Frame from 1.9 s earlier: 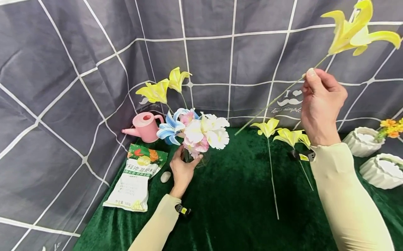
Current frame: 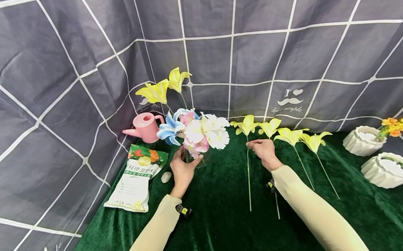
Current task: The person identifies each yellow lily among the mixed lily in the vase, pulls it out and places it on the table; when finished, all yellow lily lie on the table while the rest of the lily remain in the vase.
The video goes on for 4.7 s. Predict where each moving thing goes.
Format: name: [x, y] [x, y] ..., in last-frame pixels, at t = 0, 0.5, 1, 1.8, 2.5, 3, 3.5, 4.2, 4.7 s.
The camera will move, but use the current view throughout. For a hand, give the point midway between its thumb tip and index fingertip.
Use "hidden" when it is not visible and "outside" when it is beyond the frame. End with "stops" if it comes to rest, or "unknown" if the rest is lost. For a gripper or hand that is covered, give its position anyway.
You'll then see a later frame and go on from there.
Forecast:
yellow artificial lily: [247, 129] [246, 130] [233, 123] stops
yellow artificial lily: [177, 84] [177, 84] [177, 84] [177, 84] [177, 84] [177, 84] [180, 83] [193, 72] [201, 62]
right hand: [250, 144] [251, 144] [256, 136] [230, 102] [192, 100] [187, 107] [188, 106] [193, 96] [197, 87]

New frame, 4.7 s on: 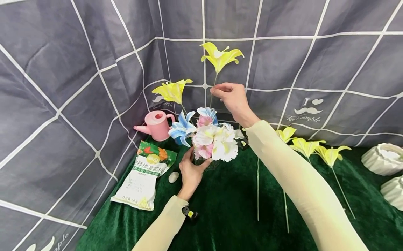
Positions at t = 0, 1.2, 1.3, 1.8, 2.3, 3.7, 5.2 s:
yellow artificial lily: [219, 64] [252, 50] [257, 48] [246, 66] [256, 58] [282, 70] [402, 74]
right hand: [213, 89] [235, 75] [238, 74] [232, 89] [241, 83] [261, 90] [352, 100]

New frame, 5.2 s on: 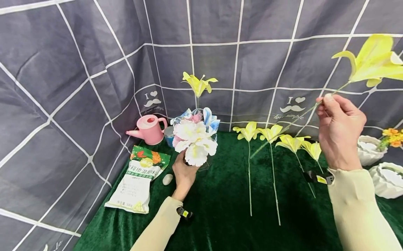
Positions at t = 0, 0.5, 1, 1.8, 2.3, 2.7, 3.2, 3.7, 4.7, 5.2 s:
yellow artificial lily: [365, 70] [294, 92] [242, 116] [224, 135] [221, 137] [222, 136] [219, 135] stops
right hand: [326, 95] [281, 119] [240, 138] [226, 153] [224, 156] [225, 156] [225, 156] [234, 146] [207, 101] [197, 106]

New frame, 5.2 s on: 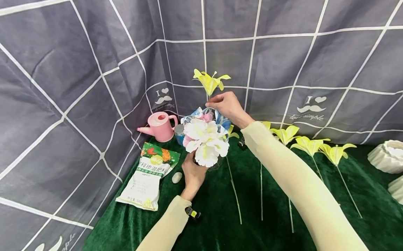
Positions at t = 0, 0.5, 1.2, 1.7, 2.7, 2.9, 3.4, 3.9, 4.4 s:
yellow artificial lily: [210, 86] [222, 72] [266, 58] [313, 47] [392, 59] outside outside [387, 144] [377, 165]
right hand: [209, 104] [216, 91] [248, 73] [285, 63] [349, 70] [378, 78] [400, 118] [376, 160] [365, 180]

